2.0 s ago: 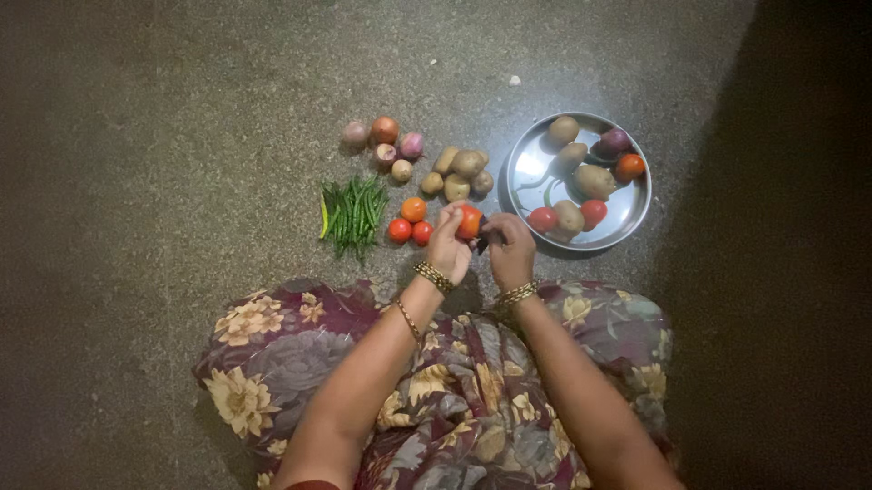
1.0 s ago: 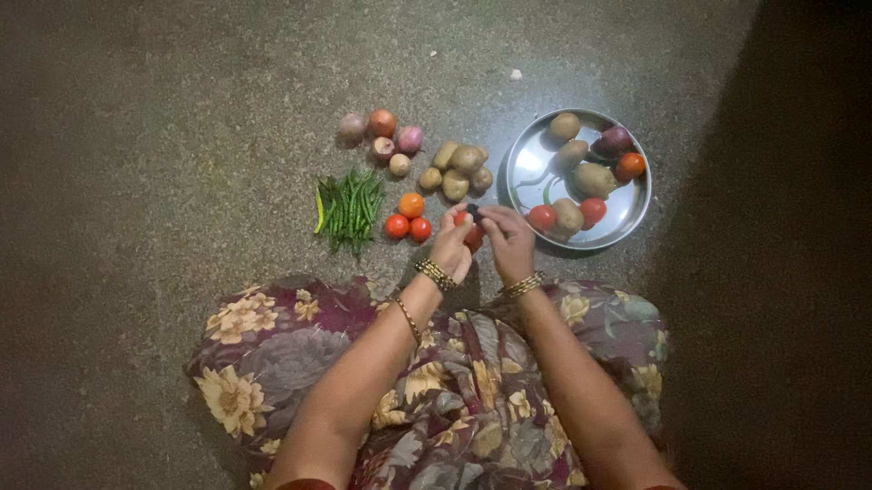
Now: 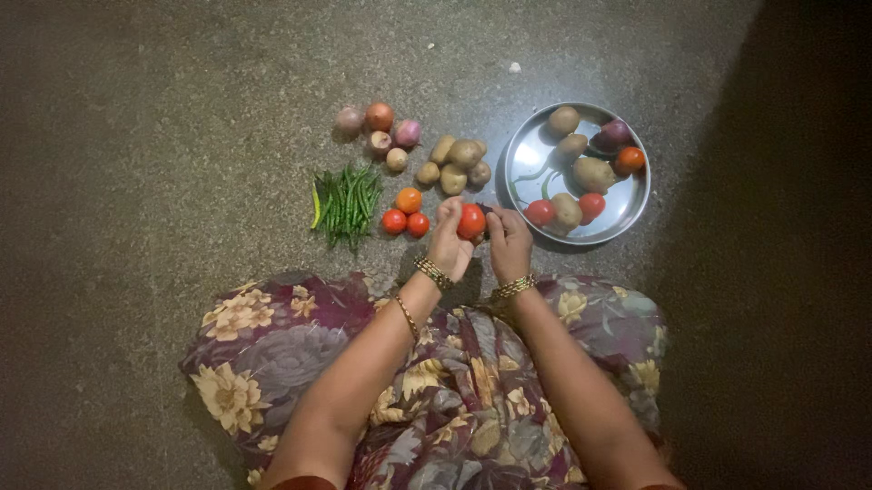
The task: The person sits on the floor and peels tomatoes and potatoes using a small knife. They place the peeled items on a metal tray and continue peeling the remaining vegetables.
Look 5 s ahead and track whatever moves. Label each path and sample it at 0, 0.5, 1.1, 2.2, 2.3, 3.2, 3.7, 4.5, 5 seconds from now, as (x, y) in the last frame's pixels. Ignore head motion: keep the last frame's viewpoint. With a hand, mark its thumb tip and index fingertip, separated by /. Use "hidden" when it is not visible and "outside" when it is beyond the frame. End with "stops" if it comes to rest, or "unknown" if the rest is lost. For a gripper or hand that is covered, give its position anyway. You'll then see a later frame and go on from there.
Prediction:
small dark cloth: (486, 216) (468, 212) (492, 216) (490, 218) (495, 217) (484, 217) (478, 215) (483, 222) (487, 217)
left hand: (451, 203)/(460, 198) (450, 202)/(457, 197) (467, 213)/(472, 202) (475, 216)/(481, 207) (482, 221)/(486, 209) (468, 210)/(475, 207) (463, 210)/(467, 205) (451, 205)/(462, 200) (465, 215)/(467, 207)
right hand: (492, 215)/(490, 210) (467, 231)/(467, 222) (498, 216)/(491, 207) (496, 215)/(491, 212) (500, 212)/(496, 207) (492, 218)/(493, 214) (481, 224)/(483, 216) (490, 224)/(487, 217) (496, 222)/(493, 211)

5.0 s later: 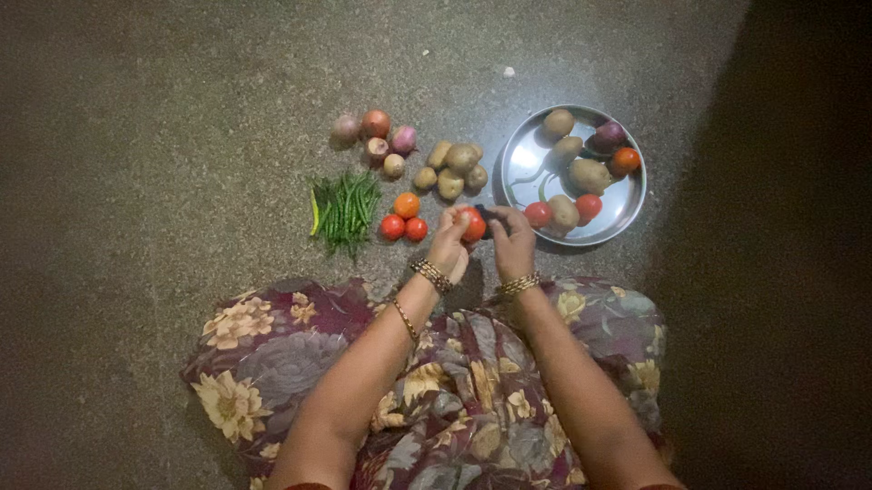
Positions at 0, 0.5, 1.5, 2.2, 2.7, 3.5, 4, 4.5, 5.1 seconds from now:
red tomato: (471, 225) (465, 211) (477, 229) (471, 228) (468, 218) (463, 223) (476, 232) (460, 219) (487, 236)
small dark cloth: (485, 218) (466, 219) (491, 214) (479, 213) (486, 221) (466, 215) (486, 216) (469, 217) (495, 213)
left hand: (463, 216)/(465, 208) (446, 205)/(461, 201) (467, 216)/(471, 209) (455, 206)/(469, 205) (460, 208)/(460, 200) (443, 204)/(475, 210) (480, 228)/(469, 204) (480, 227)/(452, 194) (492, 250)/(480, 213)
right hand: (494, 223)/(491, 212) (470, 236)/(462, 223) (496, 215)/(492, 209) (483, 220)/(482, 211) (489, 218)/(489, 210) (468, 230)/(466, 219) (493, 210)/(488, 216) (472, 232)/(472, 220) (498, 210)/(496, 204)

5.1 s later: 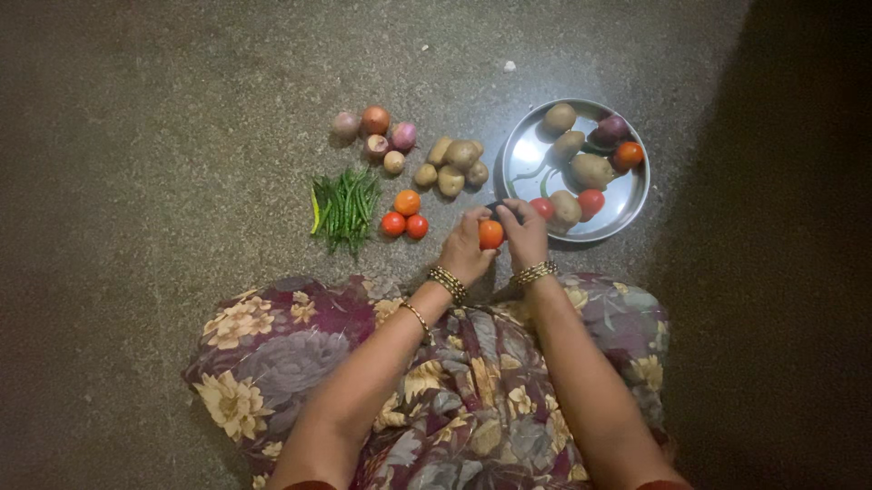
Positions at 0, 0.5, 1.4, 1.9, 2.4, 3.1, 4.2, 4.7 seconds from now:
red tomato: (489, 234) (468, 217) (475, 222) (463, 209) (472, 221) (472, 221) (484, 231) (460, 219)
small dark cloth: (497, 211) (469, 216) (493, 220) (468, 218) (487, 214) (481, 211) (491, 213) (469, 223)
left hand: (495, 249)/(483, 211) (475, 227)/(463, 199) (469, 212)/(473, 206) (446, 203)/(460, 204) (460, 208)/(467, 204) (460, 207)/(469, 202) (479, 221)/(478, 211) (444, 205)/(455, 202)
right hand: (500, 208)/(498, 202) (469, 234)/(466, 223) (496, 216)/(494, 207) (467, 237)/(467, 229) (493, 218)/(492, 207) (490, 219)/(487, 210) (500, 212)/(493, 208) (470, 234)/(475, 225)

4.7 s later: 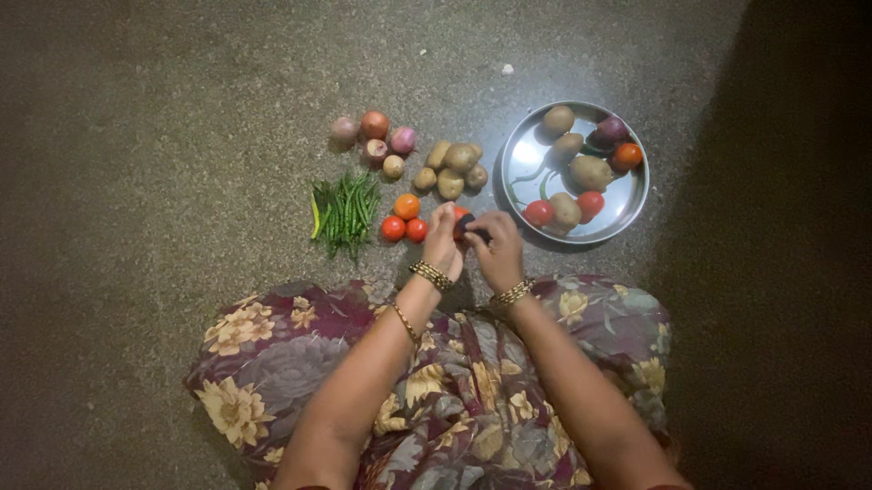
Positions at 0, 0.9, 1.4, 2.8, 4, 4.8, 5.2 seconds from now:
red tomato: (459, 220) (471, 226) (463, 214) (458, 211) (464, 215) (478, 228) (473, 226)
small dark cloth: (467, 225) (482, 219) (468, 222) (462, 225) (467, 225) (484, 214) (490, 220)
left hand: (443, 207)/(453, 204) (463, 214)/(463, 210) (450, 206)/(462, 201) (443, 205)/(448, 198) (450, 206)/(460, 202) (471, 214)/(473, 208) (467, 208)/(465, 208)
right hand: (469, 236)/(474, 227) (490, 224)/(488, 216) (467, 239)/(463, 231) (464, 242)/(463, 233) (469, 240)/(469, 230) (497, 216)/(482, 208) (487, 225)/(492, 207)

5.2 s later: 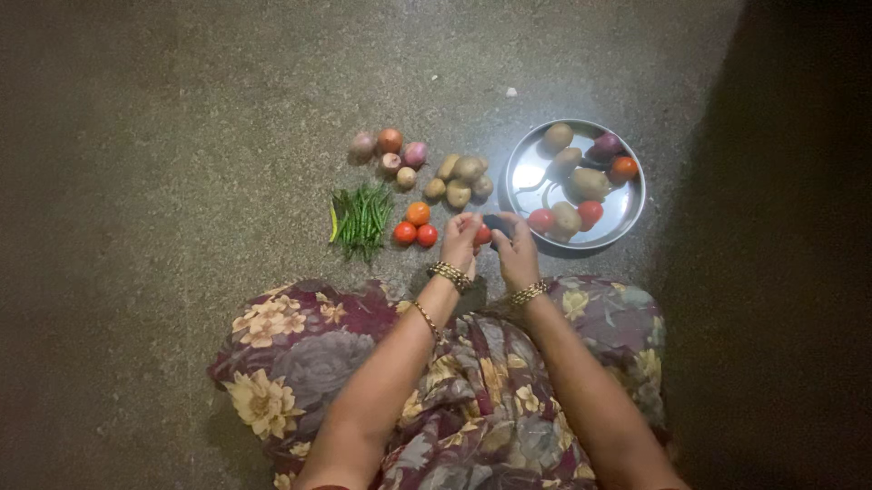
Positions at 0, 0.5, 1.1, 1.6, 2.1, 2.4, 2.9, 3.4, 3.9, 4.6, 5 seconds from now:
red tomato: (481, 234) (479, 234) (473, 221) (487, 236) (462, 217) (476, 229) (478, 227) (475, 236) (489, 233) (485, 246) (486, 237)
small dark cloth: (497, 226) (510, 221) (476, 226) (500, 226) (470, 232) (492, 228) (493, 226) (484, 227) (501, 222) stops
left hand: (475, 216)/(473, 217) (477, 226)/(466, 212) (455, 214)/(470, 209) (481, 228)/(474, 215) (449, 213)/(455, 205) (467, 218)/(473, 209) (470, 217)/(471, 211) (471, 222)/(477, 214) (482, 224)/(481, 217) (481, 231)/(488, 227) (490, 235)/(475, 222)
right hand: (495, 231)/(499, 214) (509, 223)/(510, 209) (475, 243)/(472, 233) (507, 223)/(498, 222) (474, 243)/(474, 232) (499, 230)/(498, 222) (500, 228)/(499, 219) (493, 234)/(492, 223) (508, 221)/(500, 215) (490, 235)/(488, 225) (509, 220)/(494, 221)

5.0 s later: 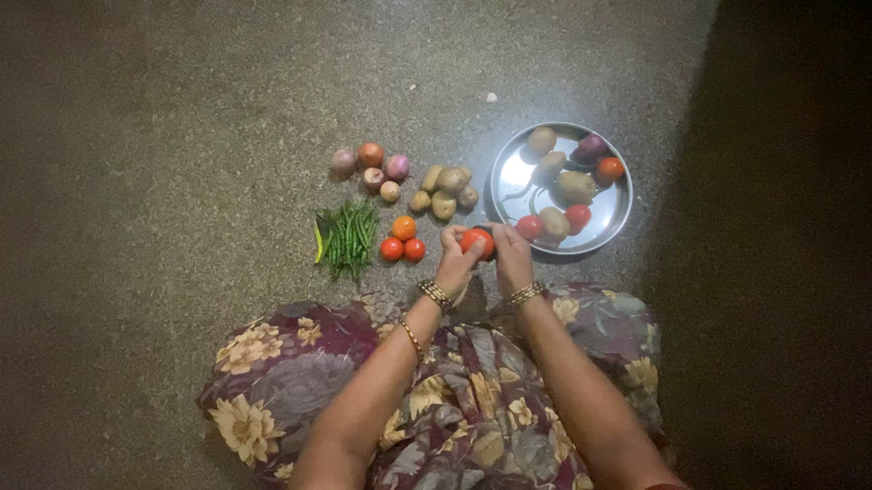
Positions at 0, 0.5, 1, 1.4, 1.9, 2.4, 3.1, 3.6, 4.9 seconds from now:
red tomato: (477, 244) (464, 240) (479, 244) (455, 229) (482, 249) (457, 226) (477, 242) (470, 252) (465, 241)
small dark cloth: (488, 231) (475, 236) (485, 228) (462, 241) (486, 231) (464, 241) (488, 227) (472, 233) (481, 239)
left hand: (480, 241)/(465, 229) (458, 230)/(460, 222) (478, 240)/(471, 228) (447, 222)/(447, 214) (492, 248)/(476, 227) (444, 225)/(450, 217) (473, 236)/(465, 224) (457, 230)/(468, 224) (456, 229)/(462, 223)
right hand: (497, 226)/(483, 227) (484, 242)/(480, 231) (496, 230)/(489, 225) (462, 257)/(462, 247) (495, 227)/(486, 227) (467, 250)/(467, 241) (497, 226)/(492, 220) (474, 244)/(474, 236) (486, 243)/(485, 236)

